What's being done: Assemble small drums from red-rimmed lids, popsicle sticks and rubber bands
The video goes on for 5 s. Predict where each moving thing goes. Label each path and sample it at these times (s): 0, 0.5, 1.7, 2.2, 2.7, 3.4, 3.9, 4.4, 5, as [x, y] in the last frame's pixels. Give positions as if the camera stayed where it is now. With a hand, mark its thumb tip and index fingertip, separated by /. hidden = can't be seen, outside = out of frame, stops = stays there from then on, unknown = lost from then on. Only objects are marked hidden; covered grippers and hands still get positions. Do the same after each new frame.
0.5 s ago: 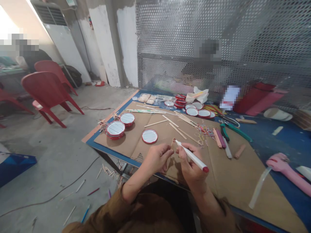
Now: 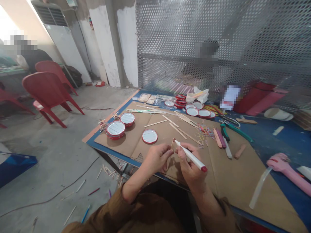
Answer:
white marker with red end: [190, 155] [194, 152] [195, 126] [198, 136] [190, 156] [190, 154] stops
red-tipped popsicle stick: [170, 149] [170, 151] [174, 141] [175, 147] stops
left hand: [174, 150]/[170, 156] [172, 149]/[169, 154] [176, 138]/[175, 146] [176, 145]/[177, 152] [176, 146]/[173, 154] [176, 146]/[174, 153] [176, 146]/[173, 154] [177, 147]/[176, 153] [177, 146]/[176, 153]
right hand: [179, 150]/[180, 145] [184, 146]/[183, 141] [190, 119]/[183, 123] [195, 126]/[186, 129] [181, 151]/[181, 154] [181, 148]/[179, 152] stops

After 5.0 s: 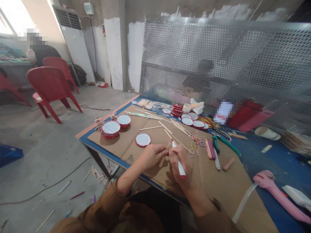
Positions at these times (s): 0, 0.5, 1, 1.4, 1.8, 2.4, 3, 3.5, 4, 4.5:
right hand: [172, 153]/[169, 156] [171, 153]/[168, 155] [171, 153]/[169, 155] [170, 154]/[168, 155] [171, 153]/[168, 155] [170, 153]/[167, 154] [169, 154]/[166, 155] [170, 153]/[167, 154] [169, 154]/[166, 154] [174, 152]/[175, 149]

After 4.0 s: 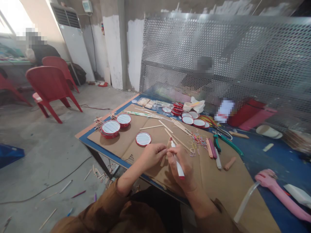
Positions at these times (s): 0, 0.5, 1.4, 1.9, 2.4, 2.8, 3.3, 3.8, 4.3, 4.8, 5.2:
right hand: [169, 153]/[167, 154] [174, 152]/[175, 148] [173, 152]/[174, 152] stops

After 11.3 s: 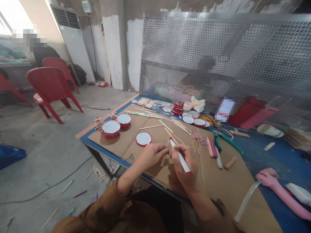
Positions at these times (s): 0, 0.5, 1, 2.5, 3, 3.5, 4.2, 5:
white marker with red end: [181, 157] [184, 159] [182, 159] [210, 159] [200, 155] stops
red-tipped popsicle stick: [166, 152] [166, 152] [166, 152] [164, 145] [166, 146] [167, 150] [166, 150] [168, 152]
peach marker: [210, 148] [210, 148] [210, 148] [210, 148] [214, 144] [214, 143] [206, 156] [176, 161]
right hand: [174, 150]/[174, 149] [176, 150]/[176, 150] [175, 150]/[175, 151] [217, 162]/[205, 151] [209, 140]/[211, 148] [210, 139]/[211, 133] [185, 149]/[187, 154] [179, 156]/[177, 153]

